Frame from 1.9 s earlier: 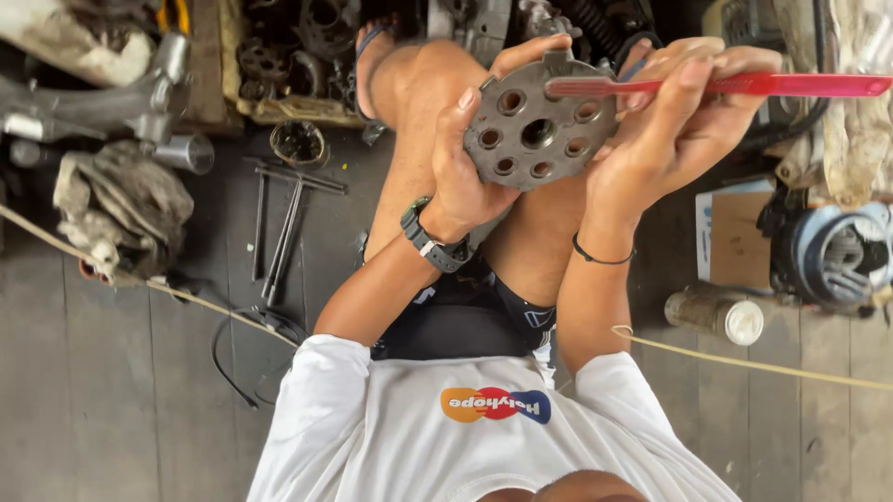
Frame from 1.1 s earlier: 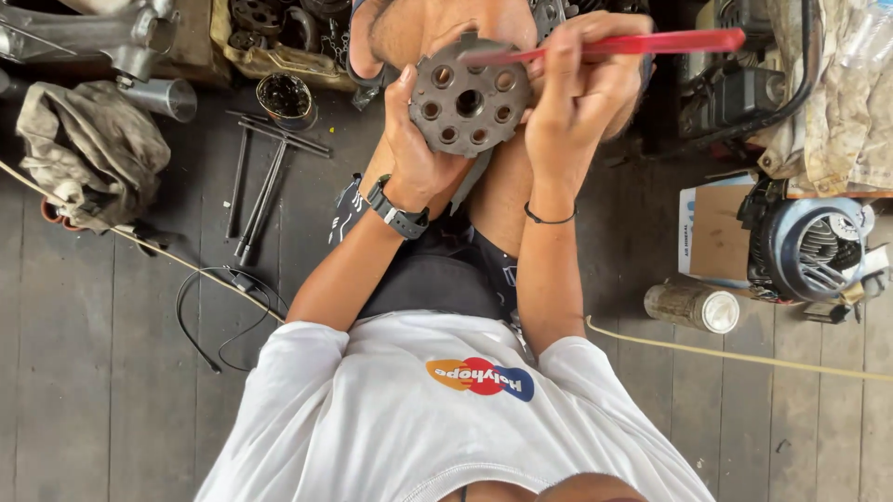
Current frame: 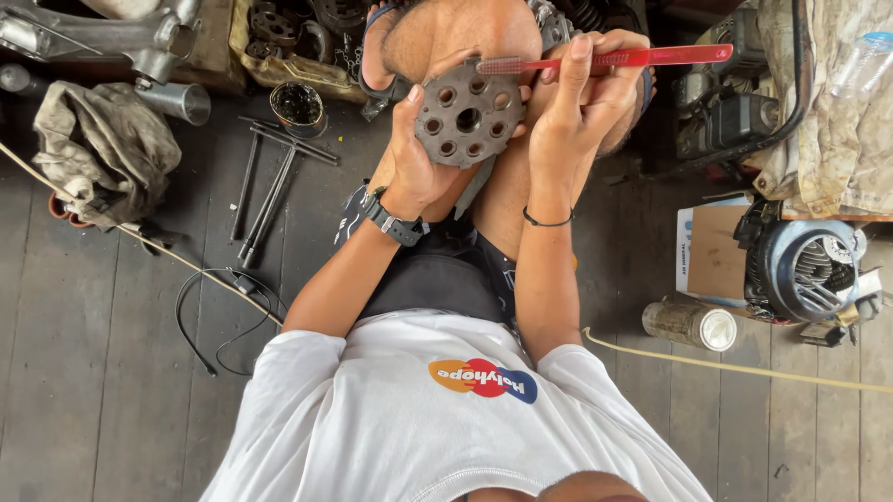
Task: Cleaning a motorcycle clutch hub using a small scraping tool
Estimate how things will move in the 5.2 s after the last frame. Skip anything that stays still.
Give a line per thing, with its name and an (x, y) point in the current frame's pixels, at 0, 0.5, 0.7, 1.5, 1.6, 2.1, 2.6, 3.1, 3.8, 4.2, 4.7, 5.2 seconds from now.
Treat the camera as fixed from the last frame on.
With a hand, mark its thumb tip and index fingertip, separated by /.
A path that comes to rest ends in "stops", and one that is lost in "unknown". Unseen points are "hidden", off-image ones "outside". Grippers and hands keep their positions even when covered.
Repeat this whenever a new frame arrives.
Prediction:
red toothbrush: (604, 60) (601, 64) (584, 63) (567, 60) (598, 64) (594, 66) (579, 66) (571, 61) (599, 65) (571, 65) (576, 64) (565, 63)
left hand: (419, 88)/(474, 48) (423, 86)/(481, 49) (419, 86)/(476, 48) (420, 83)/(472, 46) (429, 89)/(483, 51) (423, 87)/(476, 50) (415, 85)/(470, 48) (423, 88)/(475, 51) (437, 95)/(489, 58) (420, 87)/(471, 54) (427, 89)/(474, 54) (428, 88)/(476, 52)
right hand: (584, 44)/(584, 45) (585, 46)/(583, 48) (558, 48)/(561, 45) (535, 55)/(545, 53) (573, 47)/(581, 43) (568, 52)/(578, 49) (552, 53)/(560, 51) (541, 51)/(547, 50) (574, 52)/(585, 48) (538, 61)/(554, 51) (544, 54)/(557, 50) (537, 56)/(549, 57)

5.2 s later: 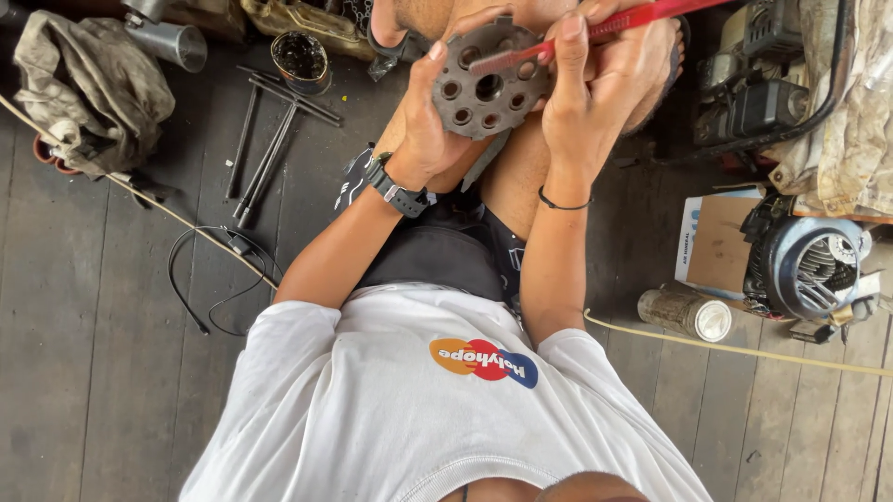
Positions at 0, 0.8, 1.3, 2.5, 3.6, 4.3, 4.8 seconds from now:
red toothbrush: (603, 29) (623, 32) (617, 28) (641, 33) (624, 33) (618, 36) (624, 40)
right hand: (575, 19)/(584, 21) (585, 17)/(599, 18) (576, 19)/(586, 16) (610, 17)/(620, 19) (591, 16)/(599, 19) (582, 23)/(594, 22) (592, 21)/(598, 26)

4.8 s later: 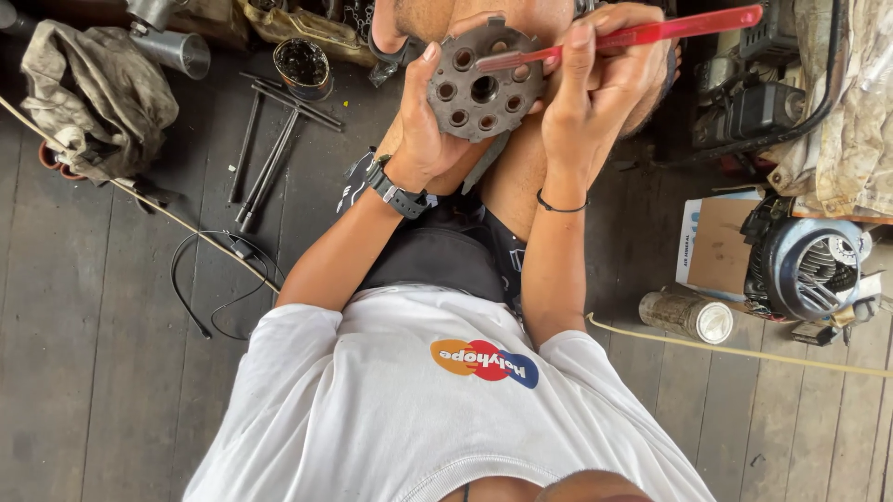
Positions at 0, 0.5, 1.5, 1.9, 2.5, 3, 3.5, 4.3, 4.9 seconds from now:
round metal clutch hub: (484, 84) (482, 85) (490, 107) (507, 103) (502, 104) (503, 102) (505, 104) (499, 101) (499, 99)
red toothbrush: (618, 39) (590, 35) (616, 81) (647, 88) (628, 90) (641, 86) (659, 90) (630, 85) (620, 80)
left hand: (437, 47)/(494, 17) (430, 50)/(490, 27) (433, 73)/(484, 55) (446, 77)/(500, 50) (453, 69)/(509, 57) (457, 71)/(503, 49) (458, 72)/(504, 48) (453, 69)/(501, 50) (451, 67)/(500, 50)
right hand: (585, 21)/(592, 26) (552, 34)/(562, 60) (587, 72)/(635, 41) (610, 66)/(628, 79) (598, 80)/(616, 70) (609, 76)/(636, 54) (632, 77)/(651, 70) (592, 75)/(606, 72) (576, 75)/(595, 50)

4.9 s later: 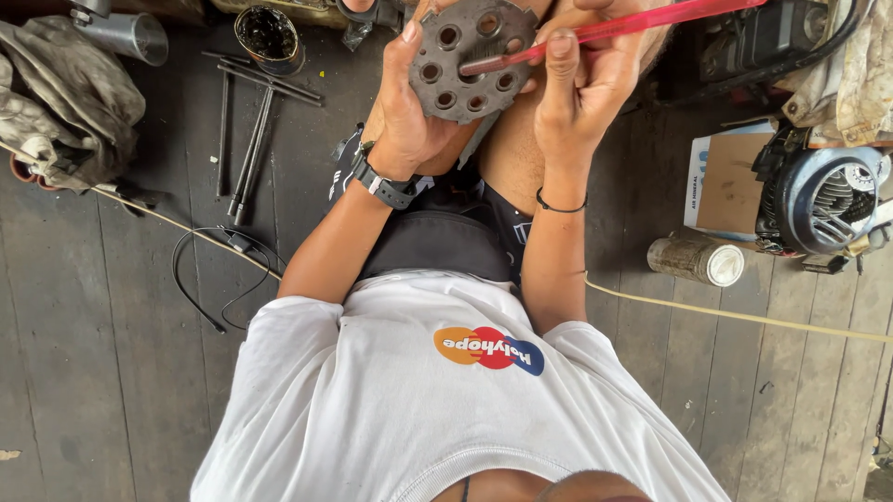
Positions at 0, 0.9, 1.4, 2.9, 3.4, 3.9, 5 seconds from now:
red toothbrush: (614, 29) (615, 29) (644, 20) (649, 25) (642, 32) (651, 25) outside
left hand: (413, 30)/(469, 2) (411, 31)/outside (416, 27)/outside (419, 29)/outside (419, 29)/outside (416, 27)/outside (404, 23)/outside
right hand: (560, 28)/outside (532, 34)/(596, 21) (575, 20)/(609, 8) (577, 18)/(597, 14) (590, 18)/outside (635, 14)/outside outside

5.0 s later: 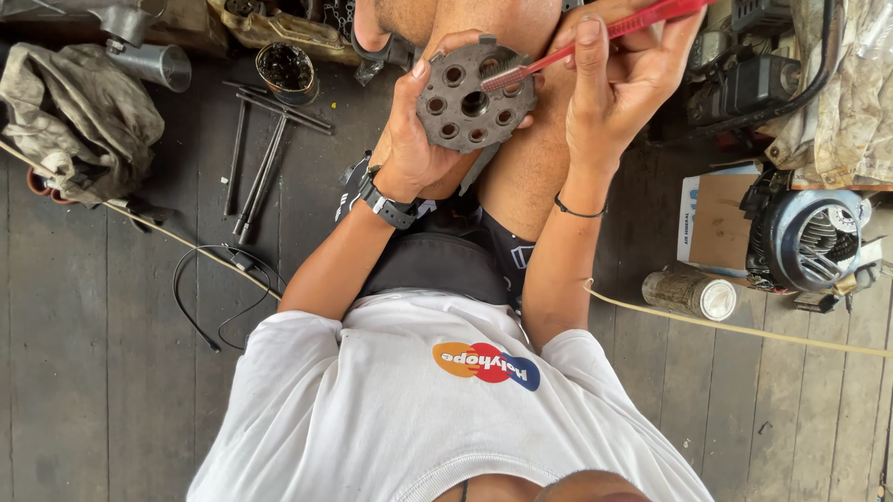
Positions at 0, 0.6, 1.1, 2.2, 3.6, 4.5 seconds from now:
red toothbrush: (603, 36) (601, 51) (627, 45) (596, 49) (628, 48) (624, 45)
right hand: (590, 22)/outside (537, 55)/(594, 36) (590, 32)/outside (584, 34)/outside (602, 36)/outside (594, 36)/outside

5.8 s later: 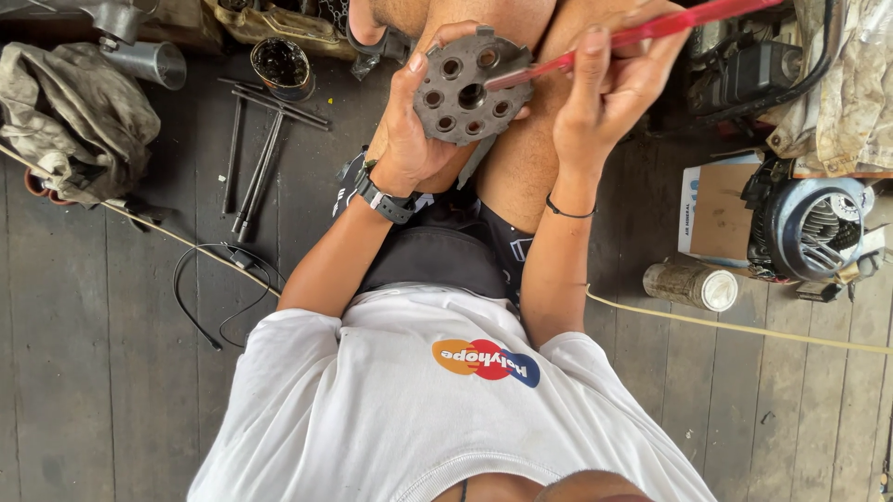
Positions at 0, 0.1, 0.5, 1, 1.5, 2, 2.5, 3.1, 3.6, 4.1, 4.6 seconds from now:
red toothbrush: (631, 36) (609, 40) (605, 41) (632, 42) (632, 44) (630, 46) (627, 46) (625, 46) (623, 46) (620, 47) (612, 52)
right hand: (598, 24)/outside (582, 31)/(615, 10) (575, 33)/(609, 15) (599, 32)/(629, 16) (601, 35)/(631, 19) (591, 36)/(633, 13) (592, 37)/(625, 21) (590, 39)/(628, 19) (586, 39)/(637, 8) (582, 40)/(626, 14) (573, 46)/(609, 27)

